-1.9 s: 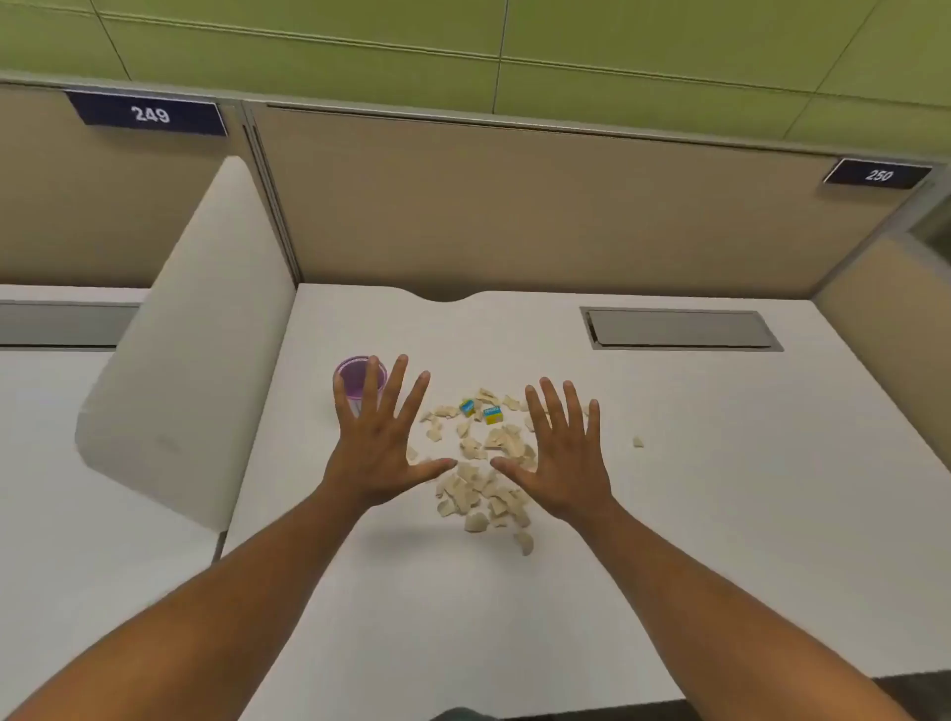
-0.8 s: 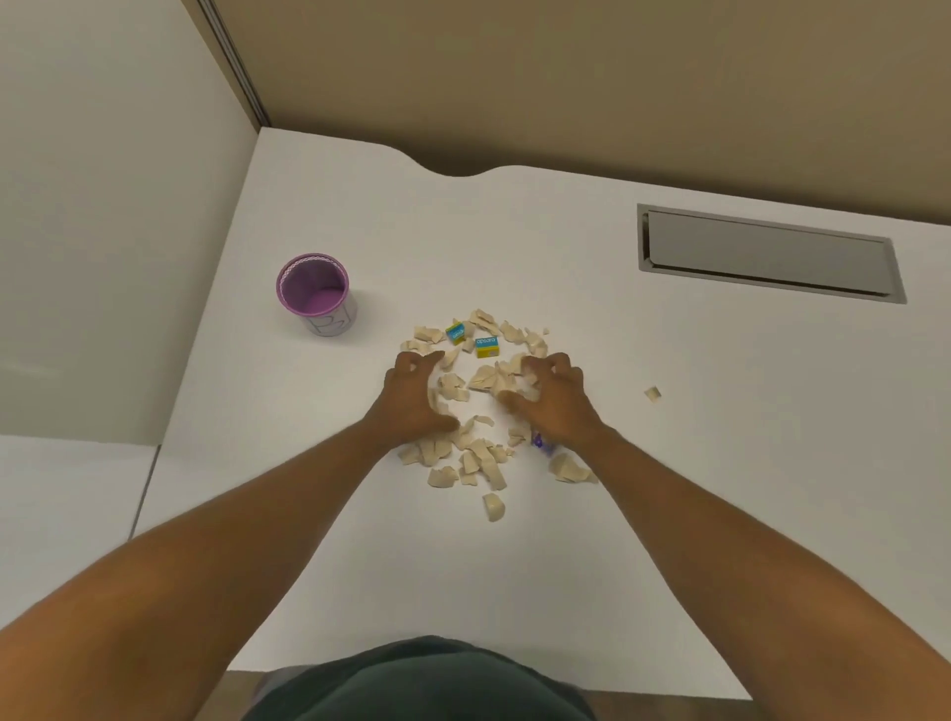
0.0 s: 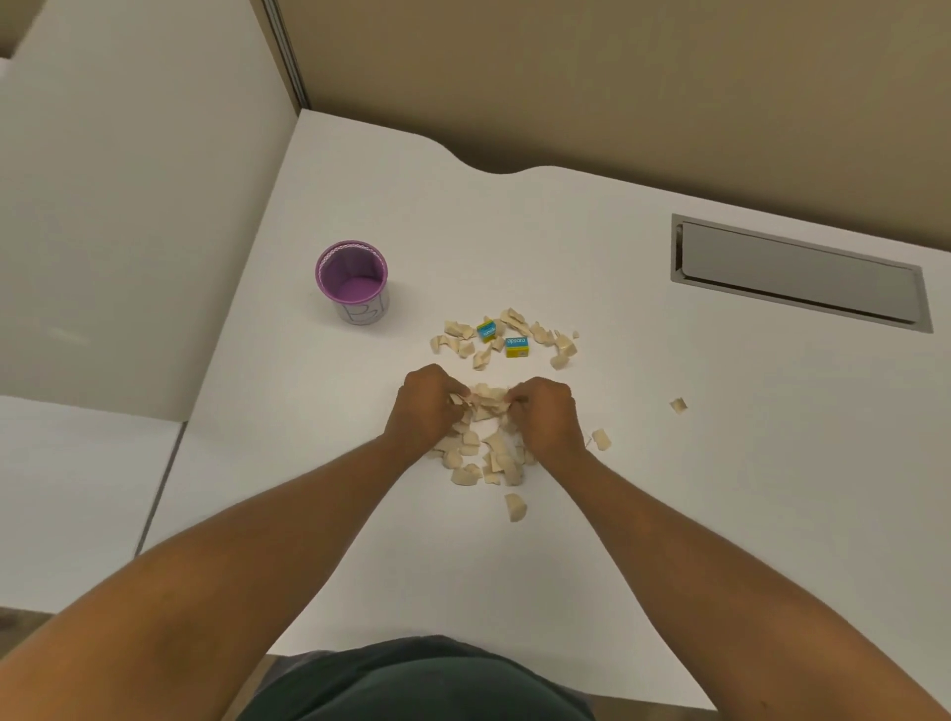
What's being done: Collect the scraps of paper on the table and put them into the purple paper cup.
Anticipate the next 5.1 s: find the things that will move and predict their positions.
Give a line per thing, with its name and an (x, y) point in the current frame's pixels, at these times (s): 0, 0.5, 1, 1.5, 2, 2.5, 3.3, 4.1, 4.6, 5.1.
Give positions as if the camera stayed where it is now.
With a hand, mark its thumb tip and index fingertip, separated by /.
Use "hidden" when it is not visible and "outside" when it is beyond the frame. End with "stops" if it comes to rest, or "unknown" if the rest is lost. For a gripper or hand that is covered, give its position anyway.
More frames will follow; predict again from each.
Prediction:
bunch of beige paper scraps: (487, 400) (396, 318) (356, 269) (353, 287) stops
pile of beige paper scraps: (483, 455) (483, 455) (483, 455) (483, 455) (483, 455) (483, 455) (483, 455) (483, 455) (483, 455) (460, 420)
left hand: (453, 411)/(460, 397) (385, 307)/(377, 291) (326, 260)/(338, 262) (292, 293)/(311, 303) (346, 408)/(316, 364) (345, 327)/(326, 286) (333, 270)/(340, 268) (383, 407)/(371, 369) (423, 404)/(414, 351) (425, 406)/(422, 378)
right hand: (524, 403)/(509, 398) (421, 318)/(411, 311) (367, 266)/(356, 262) (409, 256)/(409, 251) (423, 264)/(407, 229) (422, 339)/(416, 326) (358, 281)/(354, 272) (411, 382)/(409, 352) (528, 337)/(507, 301) (549, 395)/(546, 373)

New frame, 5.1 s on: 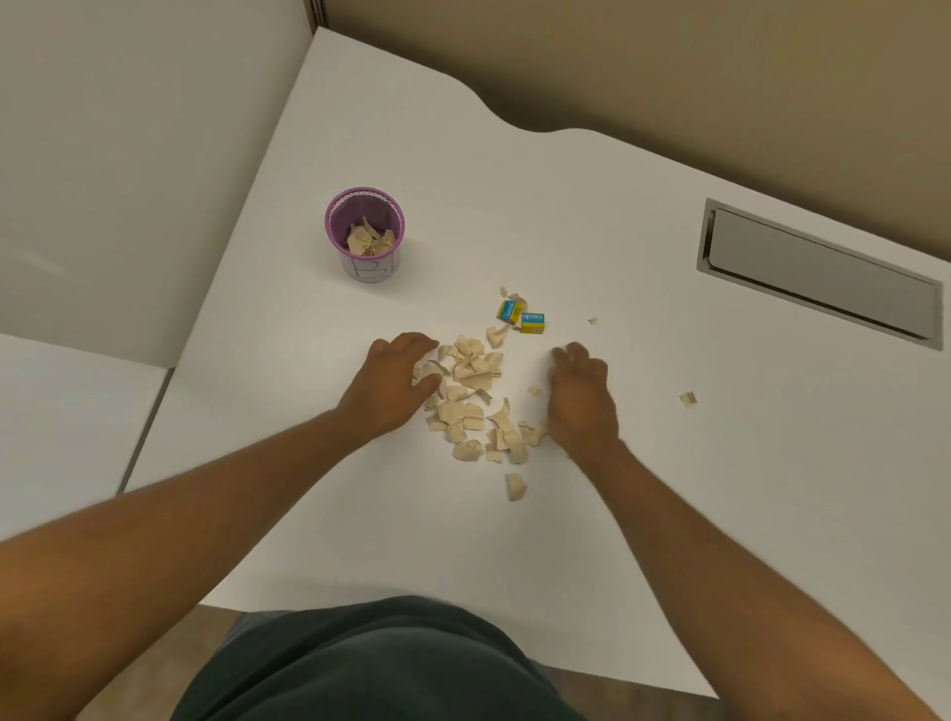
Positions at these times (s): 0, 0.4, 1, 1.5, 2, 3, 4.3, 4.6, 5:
small clump of beige paper scraps: hidden (491, 400) (469, 378) (477, 384) (404, 248) (359, 240) (372, 234) stops
pile of beige paper scraps: (467, 394) (468, 407) (436, 397) (436, 397) (436, 397) (436, 397) (442, 391) (440, 380) (391, 265)
left hand: (434, 376)/(431, 346) (421, 411)/(429, 368) (417, 461)/(392, 355) (415, 464)/(392, 359) (416, 463)/(390, 353) (416, 459)/(391, 353) (431, 421)/(433, 361) (428, 397)/(424, 369) (392, 283)/(382, 259)
right hand: (562, 377)/(560, 354) (492, 434)/(521, 378) (441, 443)/(470, 348) (493, 396)/(477, 387) (404, 236)/(385, 229) (373, 236)/(359, 228) (439, 423)/(445, 367) (437, 392)/(434, 375) (397, 277)/(385, 267)

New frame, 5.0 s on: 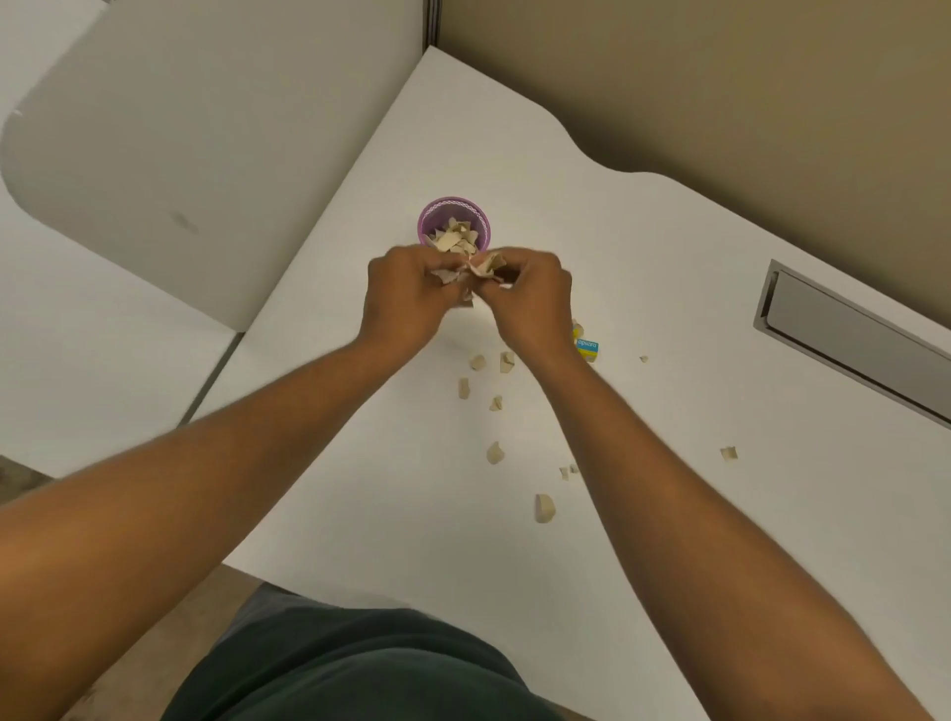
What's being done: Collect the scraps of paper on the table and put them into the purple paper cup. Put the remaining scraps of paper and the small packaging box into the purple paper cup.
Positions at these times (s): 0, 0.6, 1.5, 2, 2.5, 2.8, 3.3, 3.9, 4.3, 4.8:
pile of beige paper scraps: (471, 269) (461, 232) stops
small yellow and blue packaging boxes: (587, 349) (587, 349) (587, 349) (587, 349) (587, 349) (587, 349) (587, 349) (587, 349) (587, 349) (568, 345)
left hand: (471, 285)/(465, 262) (443, 220)/(440, 192) (434, 402)/(427, 357) (436, 416)/(428, 355) stops
right hand: (478, 281)/(469, 270) (472, 230)/(471, 216) (461, 387)/(480, 347) (515, 413)/(497, 381) (509, 450)/(494, 428) (502, 433)/(493, 425) (482, 249)/(472, 248) (478, 243)/(453, 241) (569, 301)/(553, 286) (579, 369)/(565, 368)

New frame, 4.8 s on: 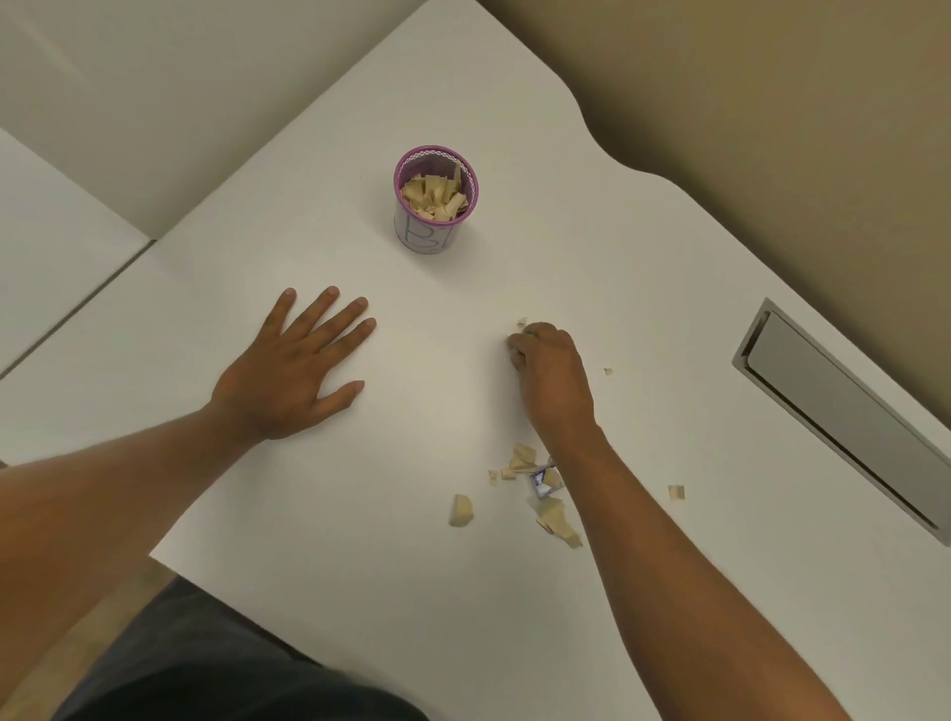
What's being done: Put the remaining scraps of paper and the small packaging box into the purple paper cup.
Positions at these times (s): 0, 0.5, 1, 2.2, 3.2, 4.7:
small yellow and blue packaging boxes: (528, 336) (449, 193) hidden (424, 189) stops
small blue and white packaging box: (545, 479) (545, 479) (545, 479) (545, 479) (545, 486) (418, 188)
left hand: (359, 376)/(370, 312) (360, 375)/(369, 311) (360, 374)/(369, 309) (353, 376)/(362, 313) (405, 405)/(398, 343) (406, 398)/(401, 340)
right hand: (534, 366)/(520, 362) (436, 192)/(432, 184) (448, 203)/(436, 190) (565, 430)/(591, 403) (523, 497)/(559, 471) (428, 196)/(430, 199)

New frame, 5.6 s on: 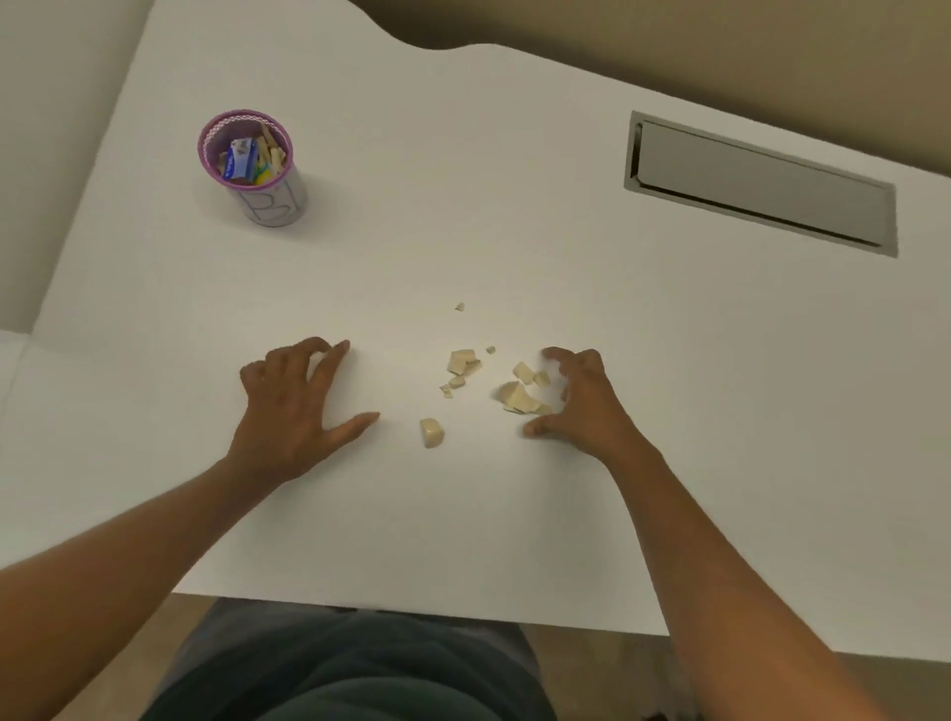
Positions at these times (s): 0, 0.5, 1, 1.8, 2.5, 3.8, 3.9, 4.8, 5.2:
handful of larger beige paper scraps: (502, 387) (472, 378) (464, 371) (257, 155) (248, 158) stops
tiny beige paper scrap: (459, 306) (459, 306) (459, 306) (459, 306) (459, 306) (459, 306) (459, 306) (443, 287) (253, 147)
left hand: (374, 408)/(336, 344) (458, 389)/(439, 324) (447, 372)/(463, 365) (232, 157)/(246, 154) (271, 244)/(269, 246) (320, 360)/(319, 300) stops
right hand: (523, 434)/(543, 358) (491, 412)/(515, 344) (476, 385)/(466, 372) (476, 382)/(458, 372) (376, 257)/(367, 254) (320, 101)/(293, 75) (419, 143)/(404, 128) (461, 295)/(447, 301) (251, 136)/(260, 145)

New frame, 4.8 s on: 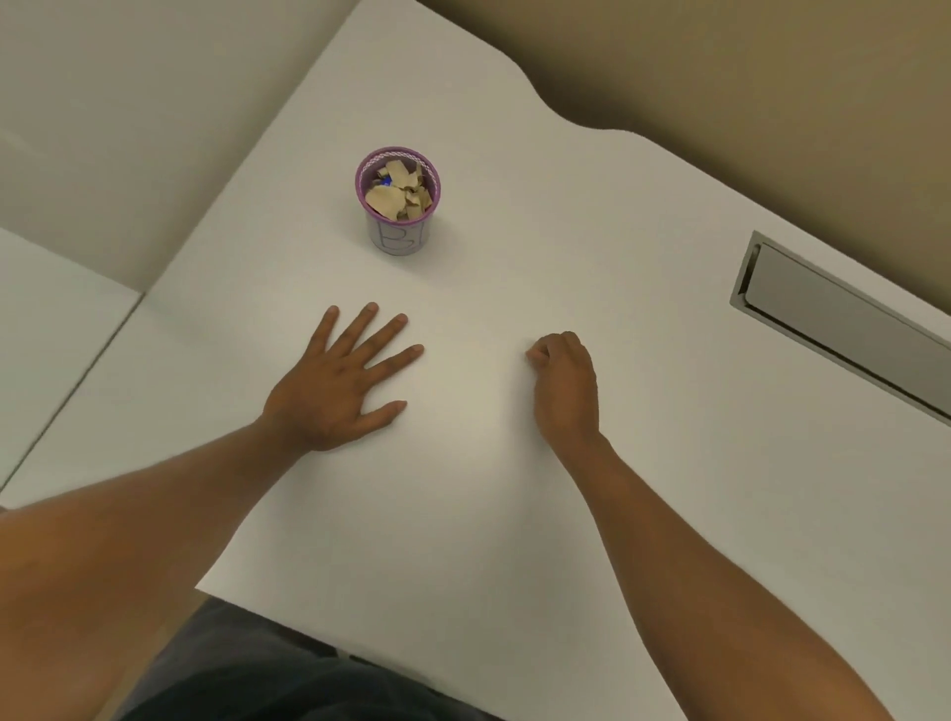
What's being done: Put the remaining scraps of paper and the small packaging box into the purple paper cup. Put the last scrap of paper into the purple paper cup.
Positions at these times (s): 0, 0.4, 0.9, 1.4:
tiny beige paper scrap: (532, 352) (404, 184) (403, 157) hidden
left hand: (402, 397)/(416, 338) (400, 396)/(414, 337) (399, 395)/(412, 337) (448, 381)/(468, 294)
right hand: (549, 366)/(535, 369) (409, 177)/(411, 185) (412, 150)/(400, 162) (525, 181)/(535, 154)

